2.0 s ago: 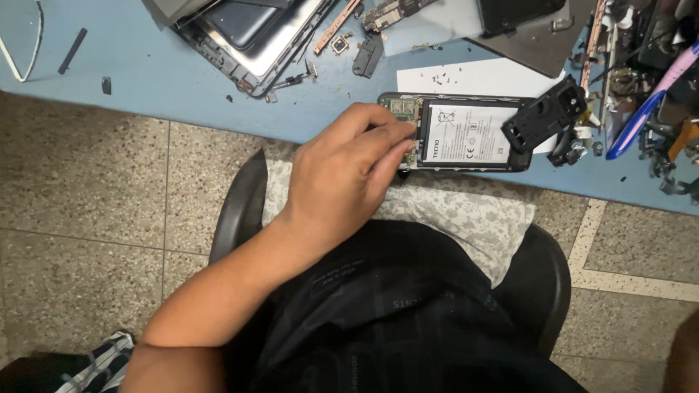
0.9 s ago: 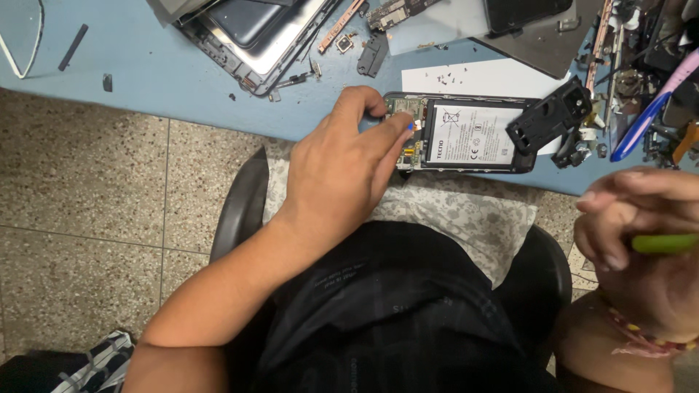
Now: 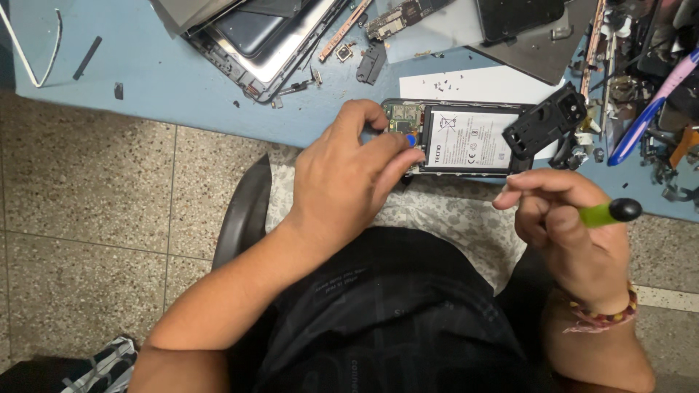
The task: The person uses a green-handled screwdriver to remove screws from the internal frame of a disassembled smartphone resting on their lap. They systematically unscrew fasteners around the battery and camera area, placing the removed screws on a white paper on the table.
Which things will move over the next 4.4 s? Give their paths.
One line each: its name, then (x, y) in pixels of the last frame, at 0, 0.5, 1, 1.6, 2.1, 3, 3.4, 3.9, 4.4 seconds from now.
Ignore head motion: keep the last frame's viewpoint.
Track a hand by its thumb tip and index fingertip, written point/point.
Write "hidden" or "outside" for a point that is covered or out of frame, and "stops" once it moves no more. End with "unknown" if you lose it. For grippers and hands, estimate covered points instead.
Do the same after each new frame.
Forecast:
green-handled screwdriver: (590, 216) (607, 200) (546, 160) (528, 149) (517, 143) (508, 148) (503, 151) (496, 152) (669, 194)
opened smartphone with white battery: (459, 138) (457, 139) (464, 134) (464, 128) (460, 123) (461, 124) (461, 123) (457, 124) (452, 138)
round blue fingerprint sensor: (411, 140) hidden hidden (423, 129) (419, 122) (419, 125) (419, 124) (414, 124) (409, 139)
left hand: (420, 157)/(401, 140) (418, 161)/(411, 142) (427, 157)/(421, 136) (433, 161)/(428, 133) (429, 157)/(422, 128) (432, 157)/(425, 128) (430, 156)/(424, 127) (422, 156)/(418, 128) (414, 167)/(409, 147)
right hand: (567, 213)/(521, 185) (672, 165)/(559, 184) (479, 151)/(501, 151) (464, 142)/(483, 138) (456, 139)/(473, 133) (451, 141)/(467, 134) (448, 138)/(464, 136) (441, 140)/(457, 135) (617, 144)/(610, 137)

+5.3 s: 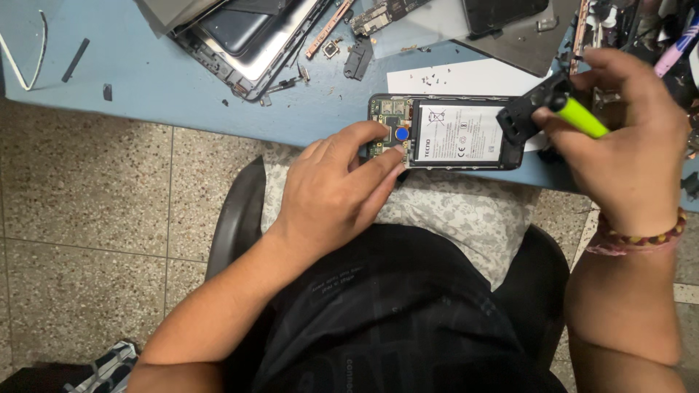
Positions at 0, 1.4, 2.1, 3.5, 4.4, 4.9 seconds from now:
green-handled screwdriver: (584, 120) (572, 140) (500, 167) (454, 217) (438, 220) (431, 223)
black plastic motherboard cover: (533, 110) (456, 166) (416, 145) (395, 130) stops
left hand: (400, 172)/(398, 151) (440, 204)/(440, 135) (420, 202)/(409, 131) (385, 180)/(400, 122) (368, 153)/(410, 130) (371, 156)/(411, 131)
right hand: (550, 119)/(592, 74) (521, 146)/(497, 140) (448, 180)/(450, 155) (427, 225)/(420, 212) (424, 225)/(415, 206) (420, 224)/(413, 207)

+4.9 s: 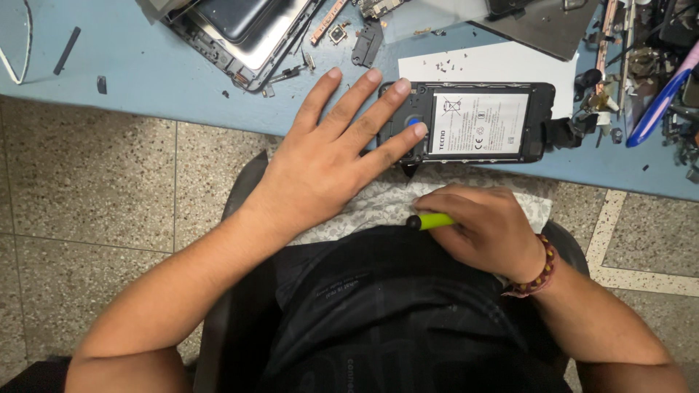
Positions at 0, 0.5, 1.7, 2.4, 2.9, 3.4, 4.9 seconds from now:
green-handled screwdriver: (439, 221) (479, 204) (468, 193) (463, 190) (461, 187) (461, 188) (666, 136)
opened smartphone with white battery: (466, 123) (490, 127) (477, 111) (475, 108) (473, 106) (473, 106) (461, 109)
black plastic motherboard cover: (403, 123) (423, 142) (419, 123) (414, 122) (414, 116) (416, 116) (406, 112)
left hand: (376, 152)/(418, 126) (402, 155)/(425, 124) (403, 156)/(420, 114) (407, 166)/(412, 100) (416, 163)/(428, 103) (410, 159)/(435, 104) (404, 163)/(413, 113)
right hand: (428, 221)/(421, 204) (456, 169)/(474, 150) (452, 155)/(456, 139) (446, 158)/(452, 137) (445, 157)/(450, 136) (445, 157)/(451, 136) (677, 123)/(654, 109)

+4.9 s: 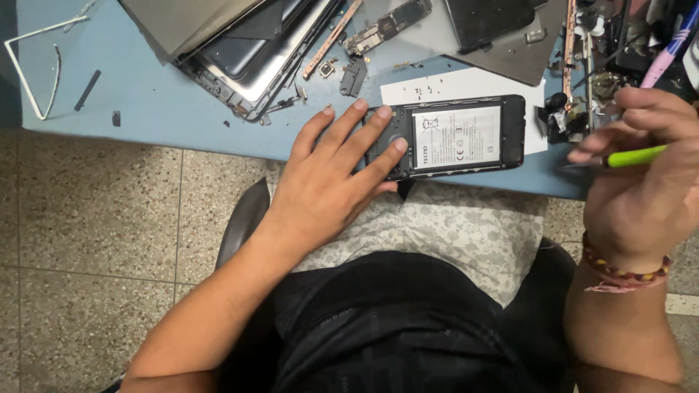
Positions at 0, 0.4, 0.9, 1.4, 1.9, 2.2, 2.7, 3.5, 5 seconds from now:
green-handled screwdriver: (636, 157) (586, 112) (529, 103) (535, 99) (534, 107) (530, 115) (537, 117) (530, 123) (531, 126)
black plastic motherboard cover: (391, 142) (390, 142) (388, 143) (394, 165) stops
left hand: (393, 189)/(399, 142) (395, 190)/(403, 144) (397, 189)/(401, 142) (409, 144)/(406, 107) (419, 142)/(424, 115) (417, 142)/(417, 128) (416, 146)/(413, 129) stops
right hand: (643, 146)/(622, 133) (603, 113)/(605, 103) (521, 104)/(547, 95) (550, 101)/(563, 88) (547, 111)/(551, 96) (543, 119)/(545, 106) (553, 123)/(554, 108) (541, 128)/(547, 114) (547, 132)/(558, 113)

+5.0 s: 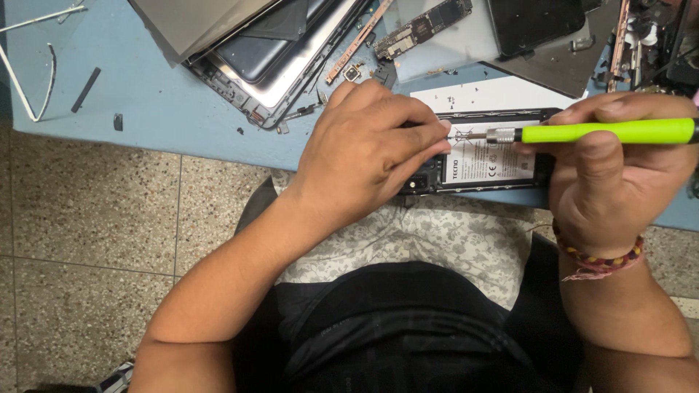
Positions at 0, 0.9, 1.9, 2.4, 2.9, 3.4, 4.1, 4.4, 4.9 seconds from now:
green-handled screwdriver: (577, 133) (565, 153) (521, 126) (490, 125) (479, 128) (470, 126) (429, 115) (432, 112) (427, 120)
opened smartphone with white battery: (474, 153) (474, 153) (469, 154) (466, 154) (463, 155) (464, 156) (464, 159) (464, 161) (454, 170)
black plastic motherboard cover: (425, 175) (425, 175) (412, 156) (409, 157) (408, 158) (407, 160) (410, 162) stops
left hand: (444, 152)/(441, 136) (431, 159)/(427, 142) (401, 186)/(397, 168) (399, 185)/(396, 167) (399, 186)/(396, 168) (398, 187)/(395, 170) (399, 194)/(393, 179) (398, 196)/(391, 182) (393, 195)/(390, 182)
right hand: (597, 142)/(607, 121) (559, 160)/(587, 139) (501, 138)/(544, 85) (468, 138)/(506, 90) (458, 144)/(486, 93) (453, 141)/(469, 94) (442, 138)/(425, 102) (431, 147)/(429, 103) (440, 146)/(424, 110)

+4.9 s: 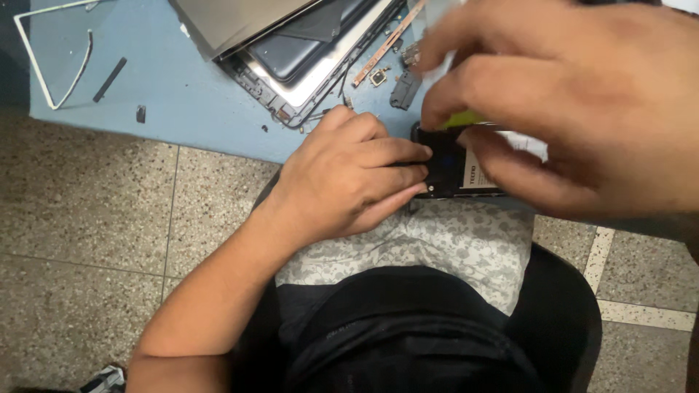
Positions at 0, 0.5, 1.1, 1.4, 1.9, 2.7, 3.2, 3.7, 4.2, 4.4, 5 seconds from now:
green-handled screwdriver: (463, 118) hidden hidden hidden hidden (443, 121) (447, 119) (446, 117) (445, 115) (444, 114) (436, 110)
opened smartphone with white battery: (477, 169) (480, 177) (444, 192) (480, 175) (481, 173) (452, 187) (469, 183) (478, 175) (482, 172) (465, 184) (476, 178)
black plastic motherboard cover: (441, 163) (446, 170) (437, 191) (444, 169) (444, 166) (440, 178) (440, 166) stops
right hand: (474, 143)/(461, 108) (457, 134)/(480, 98) (459, 146)/(472, 105) (450, 130)/(484, 82) (451, 128)/(472, 84) (451, 141)/(456, 89) (452, 129)/(459, 87) (455, 119)/(475, 80) (443, 120)/(473, 78) (446, 131)/(445, 92) (449, 132)/(471, 99)

